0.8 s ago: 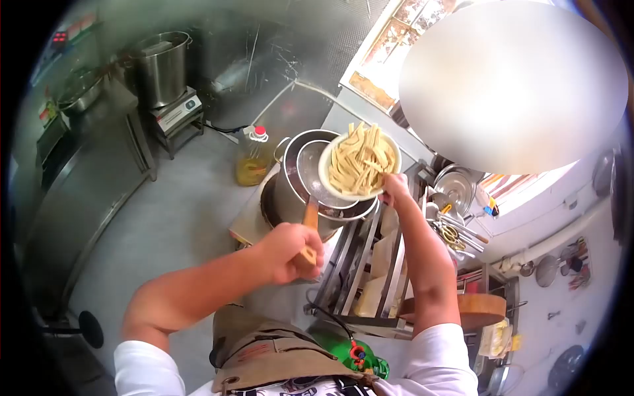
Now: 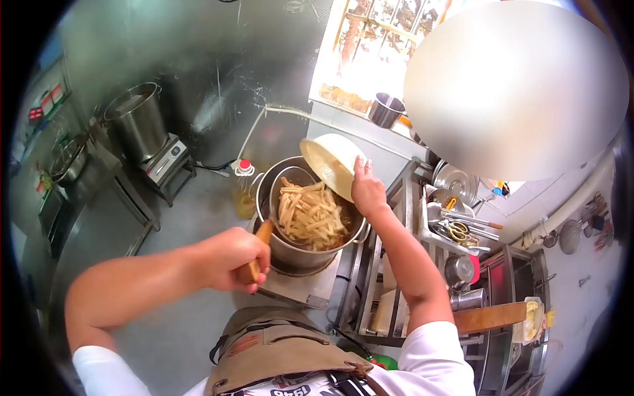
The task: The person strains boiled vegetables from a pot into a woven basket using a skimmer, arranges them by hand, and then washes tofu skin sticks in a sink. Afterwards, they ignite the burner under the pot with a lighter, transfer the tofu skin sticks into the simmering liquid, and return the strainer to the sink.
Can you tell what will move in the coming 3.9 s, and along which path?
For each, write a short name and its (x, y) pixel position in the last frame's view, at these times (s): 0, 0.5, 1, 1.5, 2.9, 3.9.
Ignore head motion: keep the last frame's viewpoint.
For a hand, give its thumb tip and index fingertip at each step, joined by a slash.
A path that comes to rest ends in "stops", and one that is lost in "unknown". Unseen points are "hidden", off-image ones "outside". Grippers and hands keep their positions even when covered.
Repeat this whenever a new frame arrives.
cream plastic colander basket: (335, 165) (372, 168) (355, 158) (404, 184) (384, 267) outside
mesh skimmer with wooden handle: (275, 216) (287, 191) (265, 203) (275, 200) (306, 232) hidden
left hand: (268, 263)/(265, 265) (249, 290)/(241, 260) (241, 305)/(231, 276) (220, 315)/(215, 277) (266, 318)/(276, 303) (341, 393)/(336, 395)
right hand: (360, 181)/(364, 158) (393, 193)/(406, 175) (387, 187)/(397, 167) (415, 219)/(423, 212) (390, 310)/(385, 304) outside

